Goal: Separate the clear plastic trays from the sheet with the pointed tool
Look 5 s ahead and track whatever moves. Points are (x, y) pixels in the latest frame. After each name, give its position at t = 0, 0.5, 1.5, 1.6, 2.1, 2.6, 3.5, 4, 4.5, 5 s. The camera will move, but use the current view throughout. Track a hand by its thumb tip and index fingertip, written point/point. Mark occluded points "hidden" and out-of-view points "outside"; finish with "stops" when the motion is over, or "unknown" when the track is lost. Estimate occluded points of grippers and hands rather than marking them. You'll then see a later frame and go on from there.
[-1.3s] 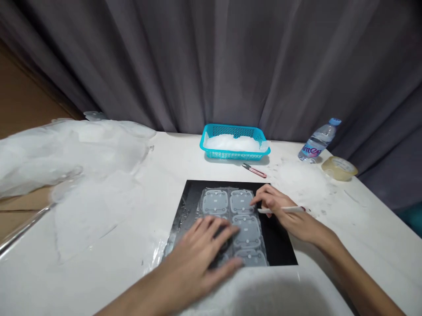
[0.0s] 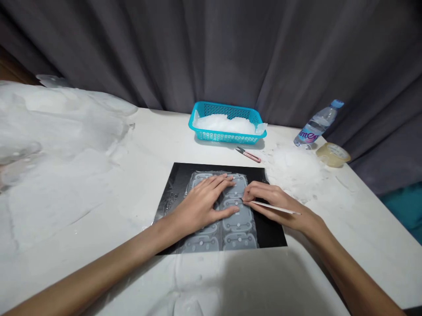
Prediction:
white pointed craft tool: (272, 207) (264, 220) (270, 154) (269, 155) (267, 154) (264, 157) (262, 159) (260, 131) (228, 195) (229, 213)
clear plastic sheet of trays: (220, 217) (220, 216) (218, 219) (218, 219) (218, 219) (218, 219) (218, 219) (211, 221) (213, 224) (213, 226)
clear plastic tray: (235, 186) (235, 185) (231, 185) (231, 186) (229, 186) (227, 188) (223, 183) (229, 127) hidden hidden
left hand: (238, 210)/(235, 185) (238, 207)/(231, 168) (231, 194)/(231, 197) (232, 196)/(232, 198) (225, 188)/(229, 195) (218, 188)/(225, 199) (210, 181)/(214, 167) (203, 211)/(205, 179) (206, 212)/(202, 177) (207, 213)/(203, 177)
right hand: (248, 204)/(247, 210) (245, 205)/(233, 199) (242, 171)/(239, 178) (245, 172)/(240, 177) (247, 169)/(240, 174) (244, 172)/(238, 178) (242, 174)/(235, 180) (237, 125)/(237, 123) (204, 204)/(206, 204) (206, 208)/(207, 208)

